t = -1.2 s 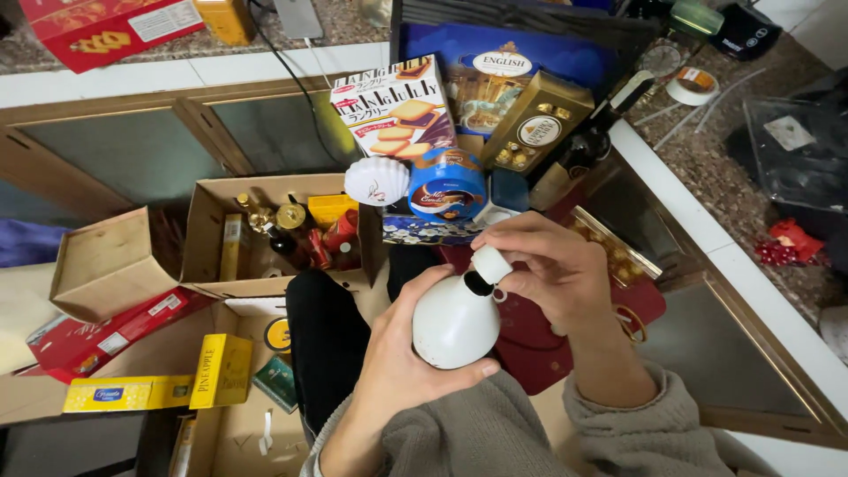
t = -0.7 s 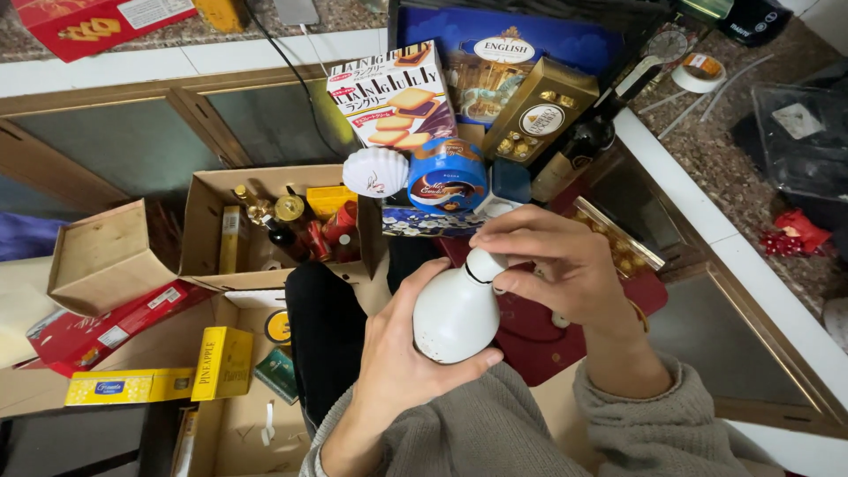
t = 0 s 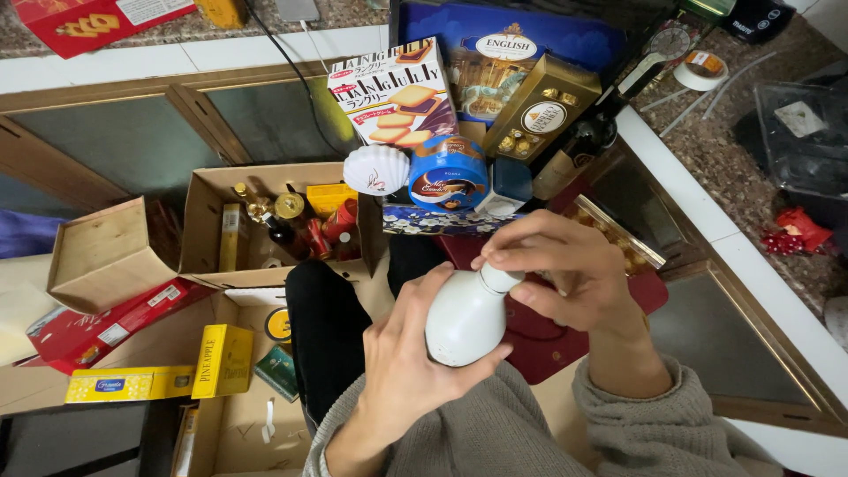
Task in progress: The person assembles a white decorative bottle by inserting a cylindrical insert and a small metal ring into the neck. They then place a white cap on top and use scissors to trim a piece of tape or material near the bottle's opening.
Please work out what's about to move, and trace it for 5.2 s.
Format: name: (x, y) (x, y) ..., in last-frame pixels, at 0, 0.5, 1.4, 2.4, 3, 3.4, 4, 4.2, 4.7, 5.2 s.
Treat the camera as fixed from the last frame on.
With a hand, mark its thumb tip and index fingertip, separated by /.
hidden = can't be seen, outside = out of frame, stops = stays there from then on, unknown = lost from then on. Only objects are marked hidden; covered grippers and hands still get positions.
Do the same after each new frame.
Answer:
white ceramic bottle: (464, 318) (458, 314) (511, 284) (532, 285) (516, 275) (515, 279) (472, 255) (470, 255) (466, 255) (450, 259)
white bottle cap: (501, 274) (516, 279) (540, 266) hidden (538, 295) stops
gold-handled scissors: (636, 308) (636, 308) (636, 308) (609, 293) (659, 318) (565, 287) (554, 297) (623, 297) (571, 304) (530, 321)
left hand: (500, 345)/(444, 267) (484, 331)/(449, 273) (535, 307)/(513, 254) (545, 309)/(538, 261) (538, 298)/(518, 248) (535, 300)/(513, 248) (499, 268)/(486, 231) (498, 269)/(483, 234) (491, 265)/(470, 243) (484, 260)/(443, 259)
right hand: (513, 293)/(500, 263) (525, 308)/(519, 278) (522, 275)/(529, 253) (615, 320)/(625, 308) (661, 346)/(673, 341) (563, 323)/(579, 289) (539, 307)/(551, 287) (582, 301)/(570, 314) (535, 339)/(551, 310) (505, 362)/(535, 329)

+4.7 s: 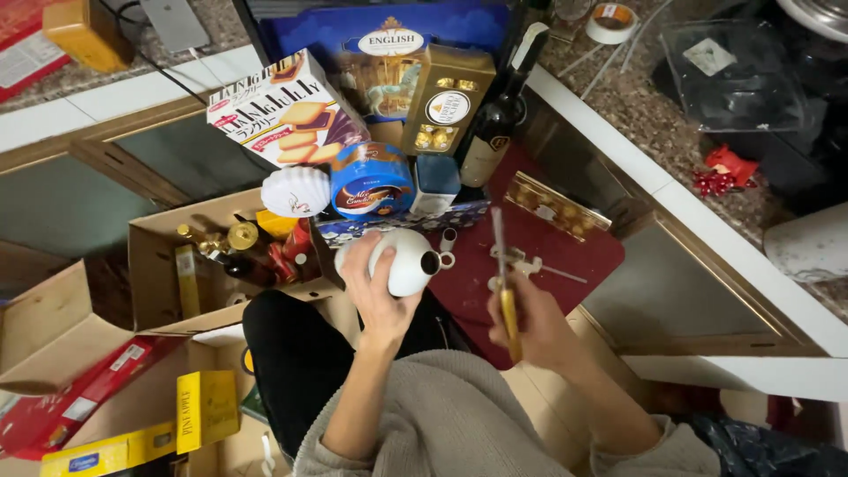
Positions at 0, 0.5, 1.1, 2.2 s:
white ceramic bottle: (396, 261) (378, 270) (376, 272) (402, 286)
gold-handled scissors: (506, 291) (465, 319) (470, 328) (520, 296)
left hand: (427, 265)/(395, 249) (419, 262)/(365, 274) (413, 269)/(362, 279) (428, 301)/(397, 264)
right hand: (485, 330)/(499, 296) (456, 360)/(483, 320) (471, 364)/(487, 337) (555, 323)/(551, 288)

